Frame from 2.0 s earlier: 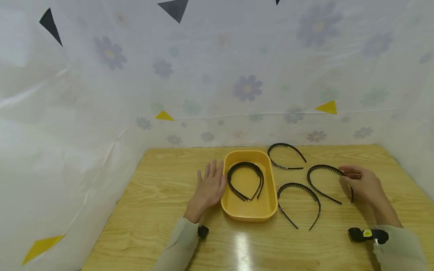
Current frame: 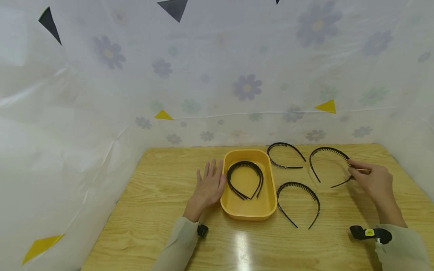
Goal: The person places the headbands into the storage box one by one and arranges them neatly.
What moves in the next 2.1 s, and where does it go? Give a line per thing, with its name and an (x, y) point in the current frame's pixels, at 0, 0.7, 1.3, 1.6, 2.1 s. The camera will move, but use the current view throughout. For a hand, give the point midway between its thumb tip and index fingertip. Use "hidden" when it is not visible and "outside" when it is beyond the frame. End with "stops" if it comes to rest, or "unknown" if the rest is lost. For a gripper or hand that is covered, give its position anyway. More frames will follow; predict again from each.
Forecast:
black toothed headband: (331, 166) (323, 162) (311, 164) (304, 164) (290, 168)
right hand: (350, 165) (343, 160) (330, 160) (324, 160) (309, 163)

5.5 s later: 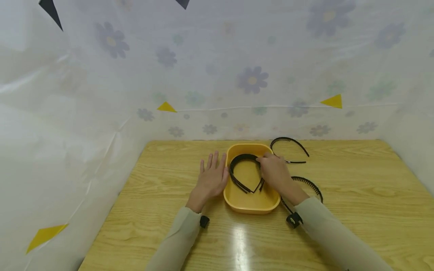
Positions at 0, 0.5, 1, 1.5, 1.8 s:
right hand: (261, 162) (261, 163) (261, 162) (277, 159) (290, 163)

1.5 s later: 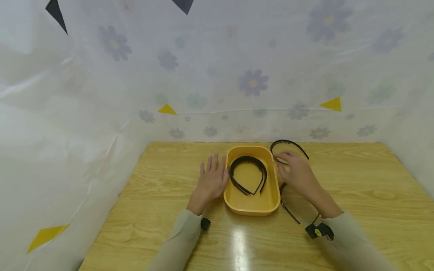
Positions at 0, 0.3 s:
right hand: (277, 160) (290, 165)

